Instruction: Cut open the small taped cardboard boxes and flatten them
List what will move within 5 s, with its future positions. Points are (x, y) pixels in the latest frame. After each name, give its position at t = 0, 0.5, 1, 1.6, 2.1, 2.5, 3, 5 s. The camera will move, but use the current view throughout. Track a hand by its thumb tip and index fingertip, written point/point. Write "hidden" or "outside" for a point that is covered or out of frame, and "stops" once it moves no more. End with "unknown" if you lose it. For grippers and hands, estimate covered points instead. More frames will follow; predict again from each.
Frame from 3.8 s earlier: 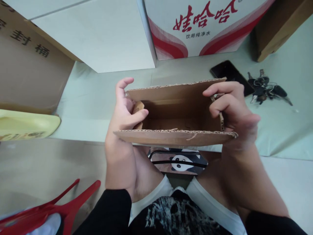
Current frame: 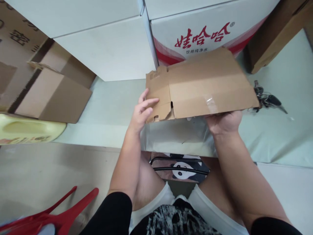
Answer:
small brown cardboard box: (201, 86) (178, 74) (198, 79) hidden outside outside hidden hidden
left hand: (154, 109)/(154, 100) (142, 98)/(135, 94) (151, 95)/(138, 86) outside outside outside/(307, 41) unknown
right hand: (228, 96)/(220, 91) (240, 100)/(221, 91) (217, 108)/(211, 104) outside unknown

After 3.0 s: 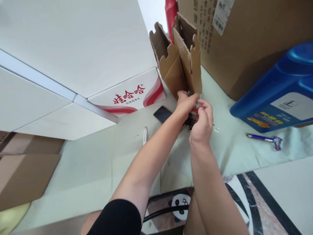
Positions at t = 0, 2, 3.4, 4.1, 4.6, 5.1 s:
small brown cardboard box: (25, 180) hidden (102, 169) (102, 179) (103, 167) (97, 163)
right hand: (200, 108)/(197, 102) (124, 186)/(126, 183) (131, 167)/(128, 158) (128, 172)/(120, 166) (125, 174)/(118, 161) (122, 174)/(121, 168)

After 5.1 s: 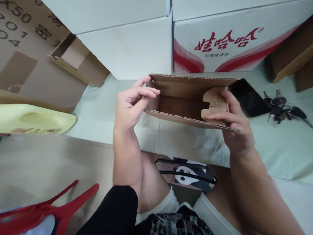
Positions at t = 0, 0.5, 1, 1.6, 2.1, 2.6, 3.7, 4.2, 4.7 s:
small brown cardboard box: (188, 101) (191, 101) (193, 102) (191, 105) (192, 105) (191, 107) (199, 109) (201, 128) (190, 115)
left hand: (151, 95)/(155, 100) (161, 105)/(163, 90) (163, 89)/(164, 92) (164, 94)/(162, 92) (156, 96)/(162, 96) (161, 93)/(163, 96) (158, 87)/(166, 99) unknown
right hand: (229, 123)/(208, 118) (228, 121)/(208, 121) (233, 126)/(206, 110) (213, 120)/(234, 90) (210, 128)/(214, 102) (198, 137)/(209, 113) (216, 153)/(228, 115) (236, 110)/(237, 106) (223, 108)/(221, 102)

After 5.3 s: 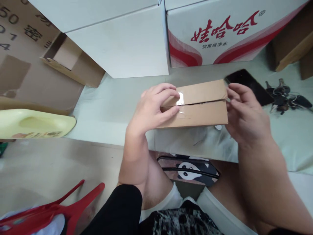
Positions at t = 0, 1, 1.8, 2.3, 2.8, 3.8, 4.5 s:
small brown cardboard box: (192, 106) (191, 106) (191, 107) (195, 112) (215, 115) stops
white utility knife: (218, 127) (241, 97) (283, 103) (246, 115) (248, 115) (250, 116) (256, 120)
left hand: (180, 107)/(181, 101) (180, 108)/(182, 100) (180, 109)/(183, 100) (185, 115)/(186, 106) (202, 120)/(205, 104) (200, 118)/(204, 107) (201, 118)/(206, 110)
right hand: (226, 102)/(227, 89) (241, 103)/(245, 96) (276, 114)/(283, 87) (272, 111)/(250, 106) unknown

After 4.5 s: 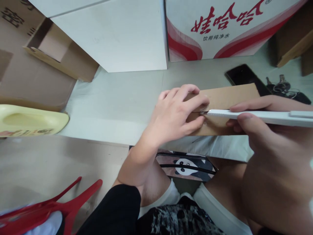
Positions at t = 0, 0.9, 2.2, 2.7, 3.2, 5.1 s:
small brown cardboard box: (215, 111) (215, 111) (216, 111) (207, 105) (170, 98) (199, 111)
white utility knife: (259, 117) (259, 113) (266, 111) outside (233, 104) hidden
left hand: (199, 115)/(205, 107) (202, 116)/(205, 107) (204, 116)/(206, 105) (179, 95)/(174, 86) (123, 64)/(131, 66) (158, 94)/(161, 83)
right hand: (230, 115)/(228, 112) (228, 109)/(228, 111) (263, 108)/(253, 104) (308, 84)/(281, 83) (219, 104)/(224, 91) unknown

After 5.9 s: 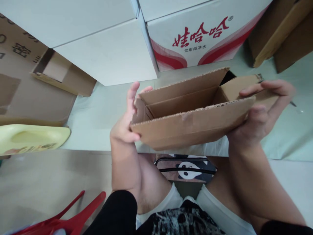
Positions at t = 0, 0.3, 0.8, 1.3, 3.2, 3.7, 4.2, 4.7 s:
small brown cardboard box: (191, 112) (188, 108) (176, 95) (172, 100) (190, 82) (199, 82) (200, 79) (189, 81)
left hand: (142, 134)/(138, 83) (149, 123)/(140, 82) (130, 98)/(125, 86) (123, 90)/(137, 88) (173, 109)/(158, 90) (163, 113)/(159, 91) (152, 95)/(147, 90) (154, 103)/(143, 95)
right hand: (251, 108)/(251, 93) (248, 108)/(252, 82) (227, 122)/(232, 84) (205, 122)/(206, 89) unknown

